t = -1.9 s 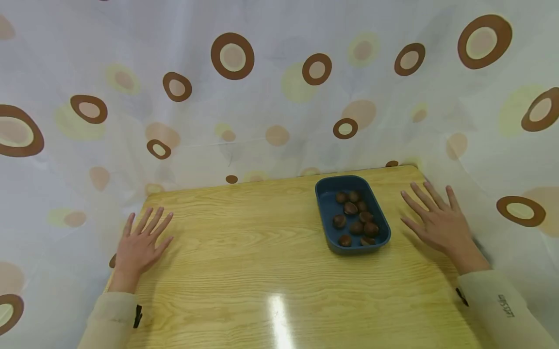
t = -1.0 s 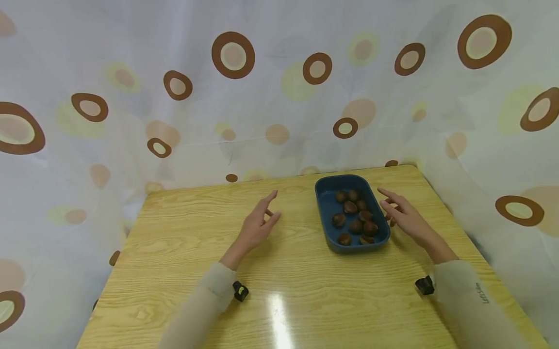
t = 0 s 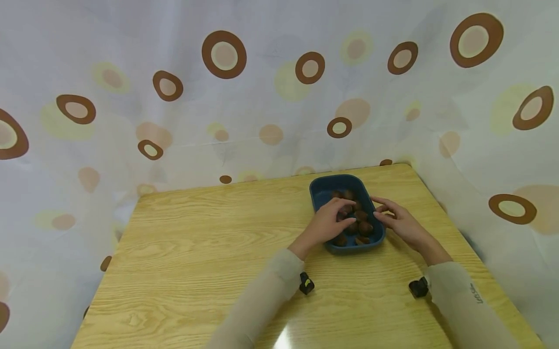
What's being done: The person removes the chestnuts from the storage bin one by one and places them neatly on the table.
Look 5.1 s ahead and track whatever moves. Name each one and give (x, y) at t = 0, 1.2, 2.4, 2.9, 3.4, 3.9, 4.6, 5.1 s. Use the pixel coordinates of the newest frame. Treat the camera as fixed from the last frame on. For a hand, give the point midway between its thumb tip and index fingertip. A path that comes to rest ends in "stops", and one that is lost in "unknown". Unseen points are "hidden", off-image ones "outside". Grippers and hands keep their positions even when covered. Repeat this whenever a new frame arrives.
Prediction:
brown chestnut: (365, 228) (365, 228) (366, 232) (365, 228) (362, 217) (343, 198) (299, 191) (287, 198)
left hand: (359, 210) (370, 225) (373, 232) (371, 225) (369, 215) (349, 198) (307, 189) (294, 196)

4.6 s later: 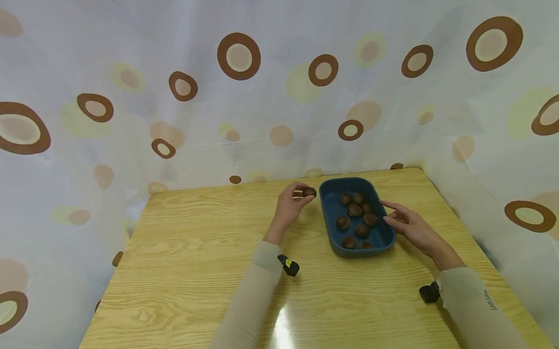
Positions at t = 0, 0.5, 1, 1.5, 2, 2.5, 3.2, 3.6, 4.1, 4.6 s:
brown chestnut: (309, 192) (297, 199) (294, 204) stops
left hand: (317, 190) (304, 197) (300, 202) (299, 203) (297, 202) (297, 191) (355, 196) (375, 209) (378, 213) (379, 224)

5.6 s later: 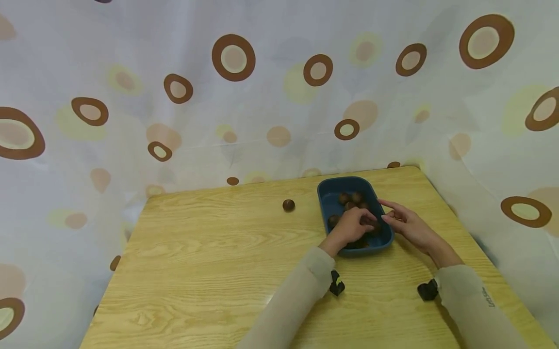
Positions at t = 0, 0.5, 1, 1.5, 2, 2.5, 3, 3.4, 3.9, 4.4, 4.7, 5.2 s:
brown chestnut: (373, 226) (371, 217) (361, 204) (332, 188) (300, 188) (280, 194) (274, 200) (275, 204) stops
left hand: (378, 222) (375, 213) (365, 202) (336, 188) (306, 185) (286, 190) (280, 196) (280, 200) (282, 201) (280, 200) (278, 198) (292, 190)

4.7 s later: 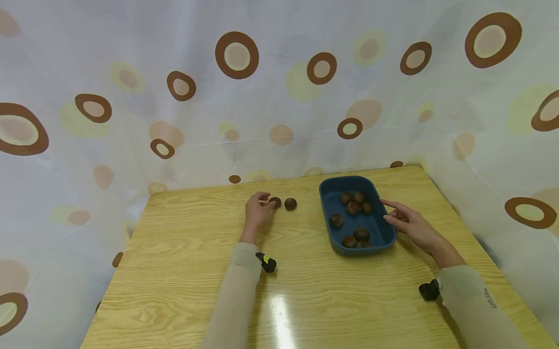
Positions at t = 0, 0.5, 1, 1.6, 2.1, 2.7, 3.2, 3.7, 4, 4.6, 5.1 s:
brown chestnut: (353, 207) (353, 207) (353, 207) (353, 207) (353, 207) (360, 213) (361, 214) (367, 204) (366, 201) (366, 199) (355, 194)
left hand: (280, 197) (295, 189) (336, 191) (362, 195) (365, 201) (369, 212) (371, 213) (373, 203) (373, 200) (373, 198) (361, 193)

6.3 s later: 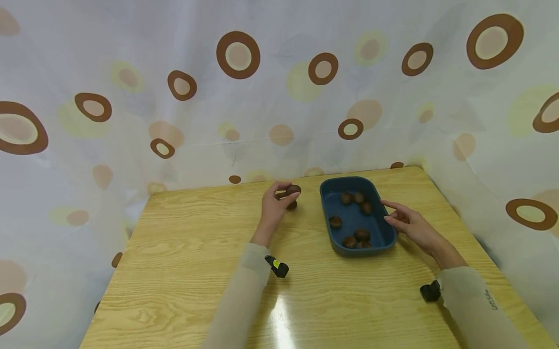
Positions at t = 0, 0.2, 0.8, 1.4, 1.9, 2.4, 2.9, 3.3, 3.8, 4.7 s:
brown chestnut: (293, 190) (285, 191) (267, 195) (262, 199) (262, 201) stops
left hand: (302, 189) (294, 190) (276, 193) (271, 196) (272, 198) (272, 200) (272, 201) (270, 202) (269, 203) (273, 192)

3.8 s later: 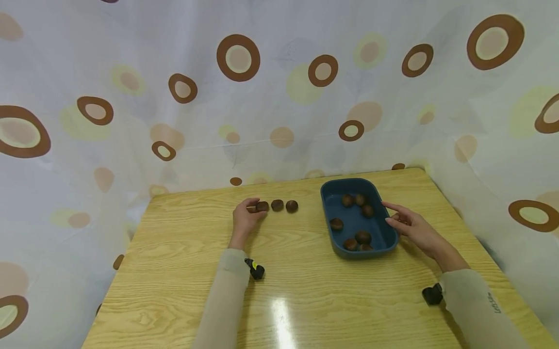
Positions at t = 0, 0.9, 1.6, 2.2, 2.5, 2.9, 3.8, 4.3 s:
blue plastic storage bin: (359, 218) (359, 218) (356, 218) (349, 220) stops
brown chestnut: (368, 210) (368, 210) (368, 210) (368, 210) (368, 210) (368, 210) (360, 219) (360, 221)
left hand: (270, 205) (274, 194) (331, 194) (359, 198) (361, 202) (363, 208) (366, 215) (365, 219)
right hand: (387, 209) (387, 209) (382, 210) (376, 211) stops

